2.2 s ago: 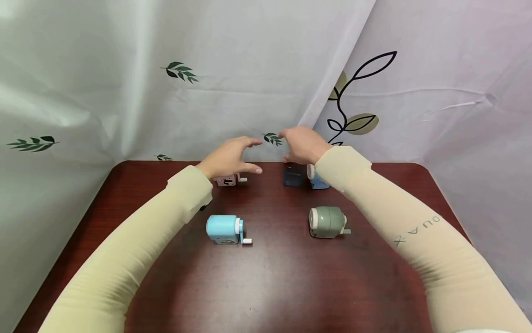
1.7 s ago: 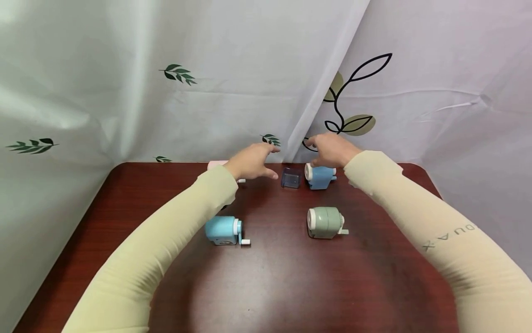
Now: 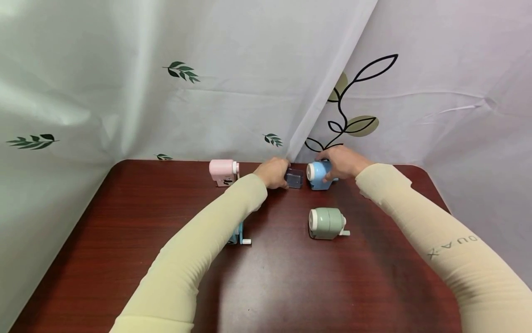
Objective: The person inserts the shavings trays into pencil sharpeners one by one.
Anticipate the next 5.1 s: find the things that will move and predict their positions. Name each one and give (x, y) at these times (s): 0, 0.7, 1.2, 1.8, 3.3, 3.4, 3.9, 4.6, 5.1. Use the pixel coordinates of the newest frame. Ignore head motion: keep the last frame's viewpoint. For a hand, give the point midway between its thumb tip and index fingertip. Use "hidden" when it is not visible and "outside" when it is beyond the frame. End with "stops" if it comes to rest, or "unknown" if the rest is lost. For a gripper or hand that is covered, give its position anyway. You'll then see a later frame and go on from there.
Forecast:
translucent blue shavings tray: (293, 179) (295, 179) (298, 179) (298, 179) (304, 178) (304, 178) (307, 180) (309, 181) hidden
left hand: (285, 179) (286, 181) (289, 181) (289, 182) (298, 184) (299, 184) (303, 183) stops

